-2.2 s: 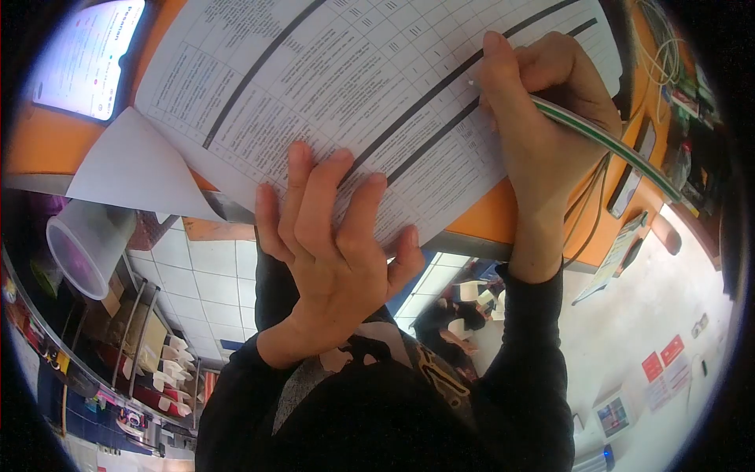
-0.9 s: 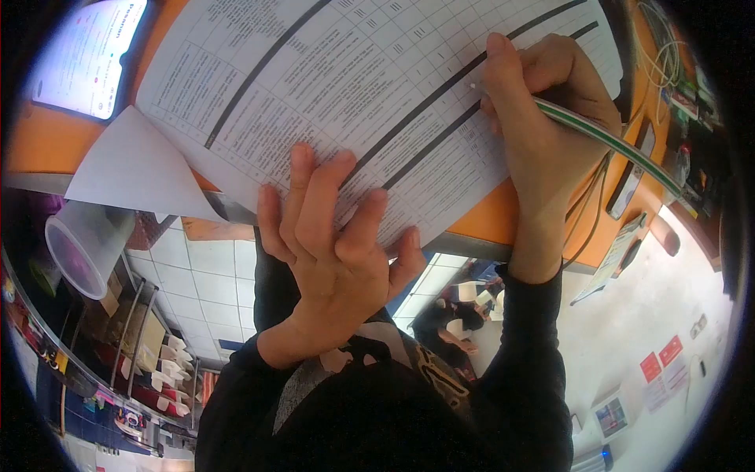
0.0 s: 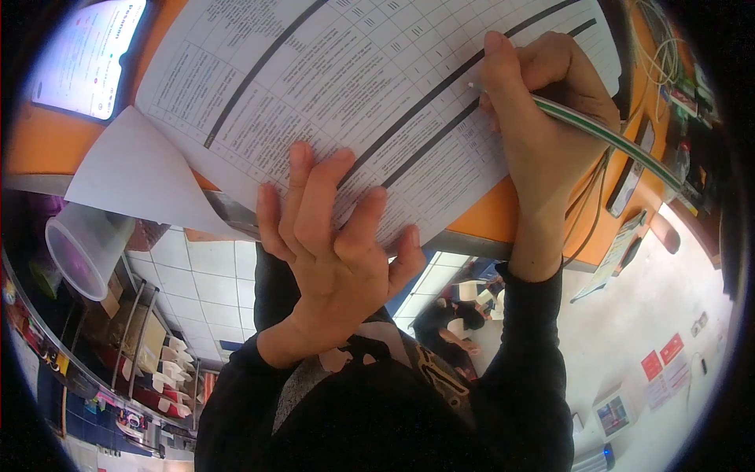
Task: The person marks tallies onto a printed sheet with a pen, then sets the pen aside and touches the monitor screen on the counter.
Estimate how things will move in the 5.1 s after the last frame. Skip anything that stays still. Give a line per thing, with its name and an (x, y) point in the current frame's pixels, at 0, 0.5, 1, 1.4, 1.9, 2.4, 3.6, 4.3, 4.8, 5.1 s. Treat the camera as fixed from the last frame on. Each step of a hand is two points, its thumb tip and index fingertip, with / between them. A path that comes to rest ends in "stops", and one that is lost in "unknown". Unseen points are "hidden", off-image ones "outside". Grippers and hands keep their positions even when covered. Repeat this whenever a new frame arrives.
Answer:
stapled printed tally sheets: (368, 88) (368, 88) (368, 88) (368, 88) (368, 88) (370, 88) (369, 79) (366, 76) (368, 68) (368, 68)
left hand: (403, 229)/(379, 195) (405, 226)/(381, 192) (405, 227)/(383, 195) (402, 229)/(381, 196) (407, 220)/(386, 198) (413, 225)/(392, 195) (410, 218)/(370, 158) (412, 212)/(362, 148) stops

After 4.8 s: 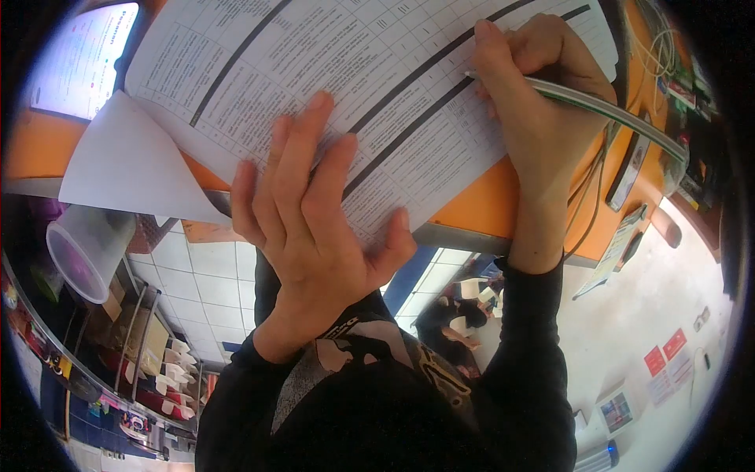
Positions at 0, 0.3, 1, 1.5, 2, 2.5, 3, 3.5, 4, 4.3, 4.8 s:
green and white striped pen: (590, 103) (592, 105) (587, 111) (602, 104) (584, 109) (596, 101) (593, 104) (575, 129) (586, 127) (586, 126) (588, 121)
left hand: (399, 207)/(347, 142) (397, 208)/(344, 142) (395, 200)/(340, 131) (393, 201)/(337, 130) (392, 198)/(340, 128) (396, 200)/(345, 128) (395, 200)/(343, 129) (392, 198)/(340, 128) stops
right hand: (476, 37)/(504, 69) (479, 37)/(506, 70) (484, 12)/(525, 39) outside/(560, 16) (478, 34)/(502, 42) (484, 36)/(511, 65) (482, 36)/(506, 65) (477, 53)/(504, 64) (484, 61)/(507, 75) stops

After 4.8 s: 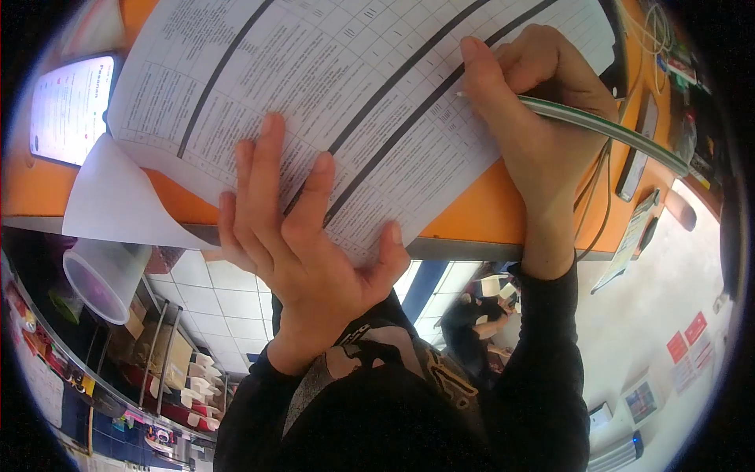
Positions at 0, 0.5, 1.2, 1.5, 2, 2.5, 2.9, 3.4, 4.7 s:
green and white striped pen: (585, 119) (587, 124) (592, 118) (589, 128) (588, 129) (584, 140) (592, 131) (592, 137) (594, 138)
right hand: (466, 67)/(495, 80) (466, 65)/(499, 85) (473, 59)/(502, 85) (473, 63)/(501, 90) (473, 66)/(503, 87) (479, 84)/(507, 93) (487, 58)/(524, 103) (475, 82)/(504, 101) (489, 64)/(526, 104)

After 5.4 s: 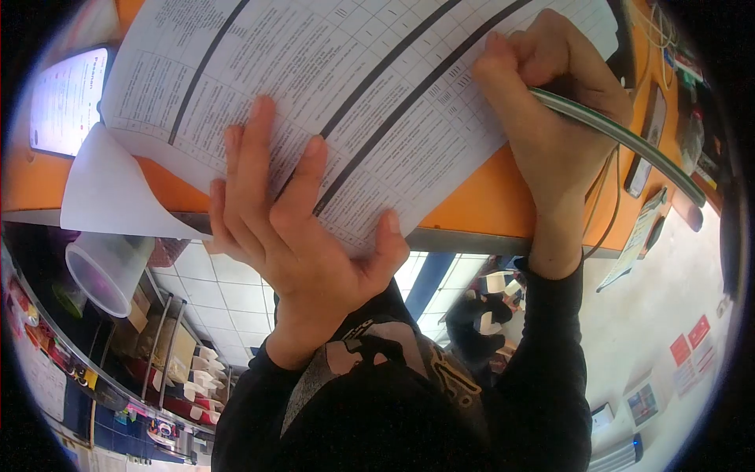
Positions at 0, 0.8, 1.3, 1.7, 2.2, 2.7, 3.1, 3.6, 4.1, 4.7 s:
green and white striped pen: (602, 124) (601, 123) (603, 122) (601, 130) (605, 124) (604, 121) (608, 136) (603, 118) (620, 133) (639, 137)
left hand: (384, 209)/(315, 143) (387, 207)/(317, 139) (384, 209)/(315, 143) (386, 207)/(317, 140) (387, 208)/(317, 140) (383, 209)/(315, 138) (387, 207)/(317, 138) (390, 210)/(340, 138) (385, 206)/(353, 130) (376, 207)/(362, 131)
right hand: (491, 38)/(531, 80) (486, 58)/(514, 85) (488, 61)/(515, 89) (487, 59)/(515, 86) (488, 57)/(519, 89) (494, 56)/(525, 88) (494, 52)/(520, 87) (508, 44)/(538, 73) (548, 29)/(573, 36) (564, 26)/(567, 79)

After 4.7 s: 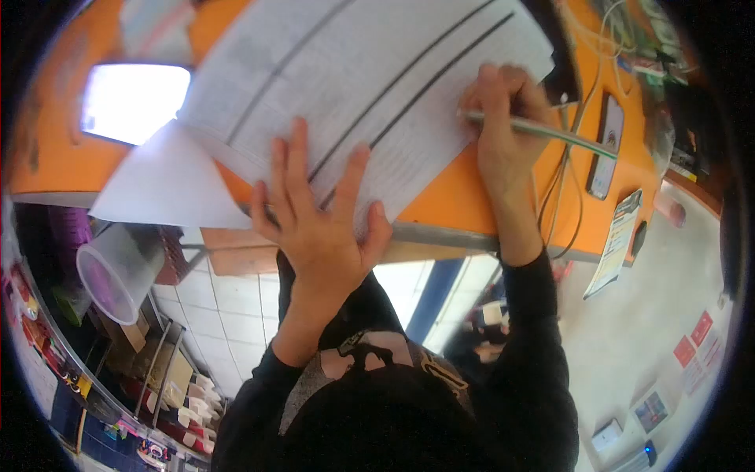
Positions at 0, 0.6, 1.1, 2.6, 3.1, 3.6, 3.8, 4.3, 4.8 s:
left hand: (370, 203)/(361, 151) (383, 229)/(370, 175) (375, 199)/(361, 149) (376, 229)/(365, 175) (387, 234)/(359, 172) (450, 189)/(401, 153) (430, 173)/(390, 148) (397, 176)/(368, 126) (387, 195)/(360, 125)
right hand: (478, 72)/(487, 105) (498, 83)/(488, 126) (492, 64)/(496, 83) unknown

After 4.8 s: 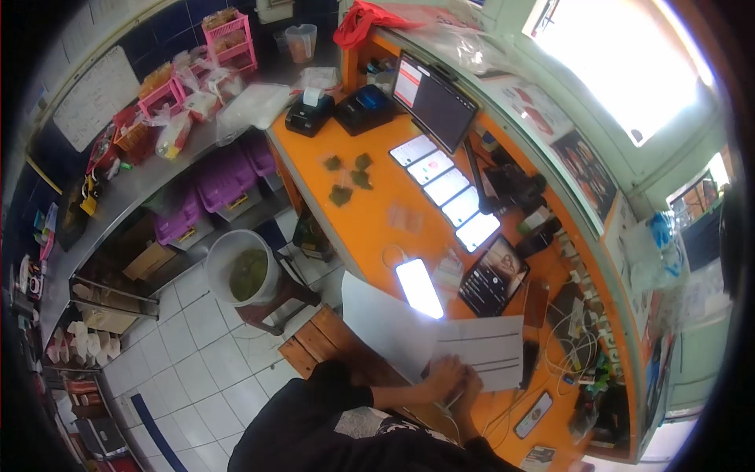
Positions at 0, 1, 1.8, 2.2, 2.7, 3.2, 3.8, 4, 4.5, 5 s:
left hand: (453, 384)/(463, 363) (381, 212)/(386, 200) (382, 240)/(397, 224) (381, 242)/(397, 224) (384, 237)/(400, 217) (377, 240)/(392, 221) (380, 238)/(395, 219) (382, 236)/(395, 218) (382, 235)/(399, 218) (394, 143)/(365, 136)
right hand: (454, 381)/(465, 370) (456, 380)/(468, 370) (449, 376)/(480, 354) (459, 373)/(471, 365) (457, 370)/(468, 360) (464, 358)/(474, 353) (460, 367)/(476, 354) (457, 372)/(474, 358) (457, 370)/(473, 358) (445, 373)/(466, 366)

